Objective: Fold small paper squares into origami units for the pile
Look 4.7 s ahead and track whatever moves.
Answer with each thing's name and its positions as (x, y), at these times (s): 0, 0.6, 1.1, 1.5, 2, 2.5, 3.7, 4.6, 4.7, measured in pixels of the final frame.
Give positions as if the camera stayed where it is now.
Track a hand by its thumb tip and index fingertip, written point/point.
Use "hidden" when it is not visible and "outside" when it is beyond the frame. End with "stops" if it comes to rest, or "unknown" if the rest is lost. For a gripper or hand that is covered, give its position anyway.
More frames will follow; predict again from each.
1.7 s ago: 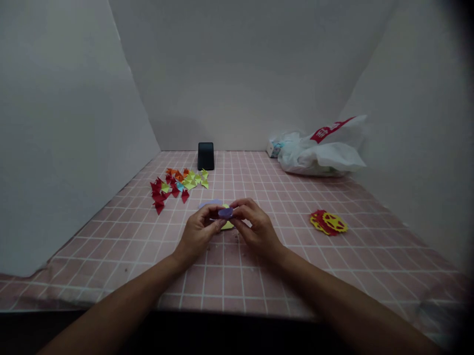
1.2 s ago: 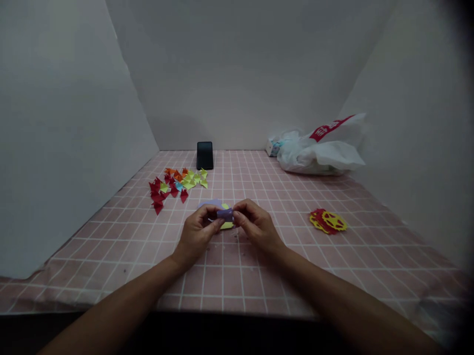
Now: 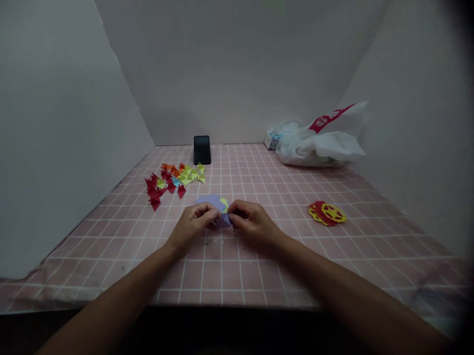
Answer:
left hand: (221, 211)/(219, 219) (222, 221)/(219, 227) (224, 221)/(223, 224) (222, 220)/(222, 224) (222, 220)/(221, 224) (222, 220)/(221, 225) (219, 214)/(218, 219) stops
right hand: (233, 218)/(230, 223) (229, 222)/(226, 227) (228, 221)/(228, 225) (226, 218)/(227, 225) stops

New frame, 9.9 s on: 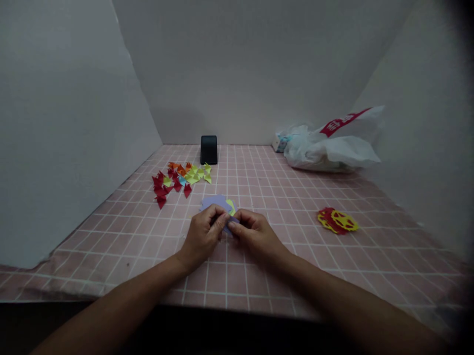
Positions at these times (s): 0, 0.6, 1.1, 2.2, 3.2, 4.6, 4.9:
right hand: (226, 224)/(232, 229) (229, 220)/(233, 226) (232, 217)/(234, 218) (231, 219)/(233, 221) (234, 214)/(235, 218) (234, 215)/(235, 218) (233, 217)/(232, 214)

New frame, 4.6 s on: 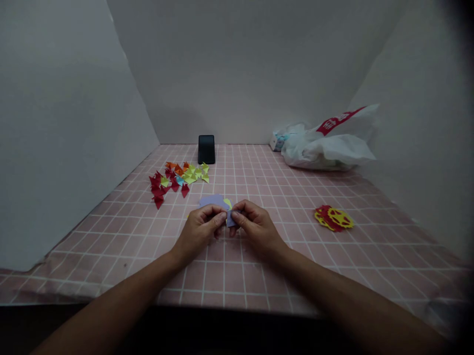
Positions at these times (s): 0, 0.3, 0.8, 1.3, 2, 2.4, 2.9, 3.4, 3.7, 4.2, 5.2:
right hand: (231, 214)/(232, 217) (230, 216)/(229, 213) (228, 220)/(228, 217) (230, 220)/(231, 222) (232, 219)/(233, 222) (237, 209)/(236, 213) (229, 218)/(232, 222) (229, 215)/(234, 224) (240, 205)/(235, 221) (232, 214)/(236, 227) (233, 209)/(234, 220)

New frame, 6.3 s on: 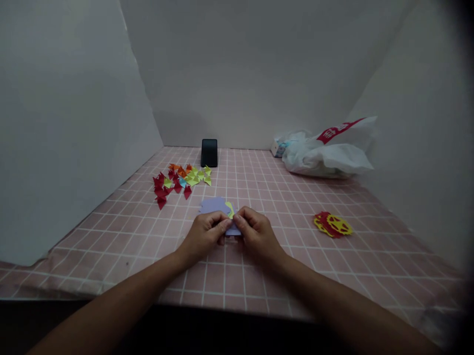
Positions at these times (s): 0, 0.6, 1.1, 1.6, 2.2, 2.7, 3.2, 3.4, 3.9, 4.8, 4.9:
small folded purple paper square: (233, 228) (235, 218) (235, 219) (236, 220) (236, 219) (234, 221) (231, 218) stops
left hand: (232, 220)/(226, 234) (230, 216)/(230, 212) (231, 218)/(231, 213) (231, 220)/(229, 215) (230, 222)/(228, 214) (228, 221)/(228, 216) (227, 218)/(228, 212) (224, 218)/(228, 215) (225, 218)/(227, 212) (229, 217)/(229, 217) (229, 218)/(230, 218)
right hand: (233, 216)/(237, 227) (236, 211)/(237, 218) (236, 210)/(238, 220) (236, 210)/(240, 221) (236, 210)/(238, 220) (235, 212)/(236, 221) (233, 216)/(233, 209) (233, 217)/(233, 207) (233, 217)/(233, 206) (231, 219)/(232, 217) (231, 218)/(233, 218)

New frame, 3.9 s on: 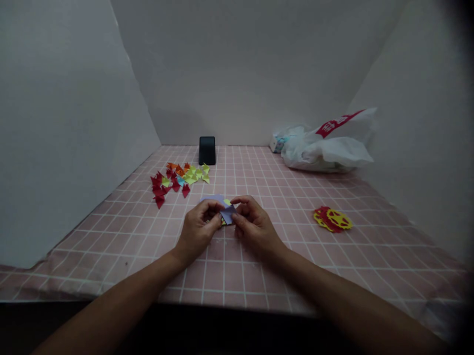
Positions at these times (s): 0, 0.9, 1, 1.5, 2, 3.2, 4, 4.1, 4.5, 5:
left hand: (223, 215)/(224, 209) (226, 215)/(226, 214) (226, 215)/(227, 216) (227, 218)/(227, 219) (229, 219)/(227, 219) (229, 217)/(225, 222) (227, 212)/(222, 218) (226, 212)/(222, 217) (223, 210)/(219, 215) (226, 212)/(223, 207)
right hand: (230, 215)/(230, 204) (228, 216)/(230, 214) (228, 216)/(231, 215) (229, 213)/(233, 219) (229, 216)/(234, 222) (234, 212)/(236, 222) (227, 220)/(227, 225) (227, 220)/(227, 226) (226, 219)/(225, 226) (228, 218)/(230, 230)

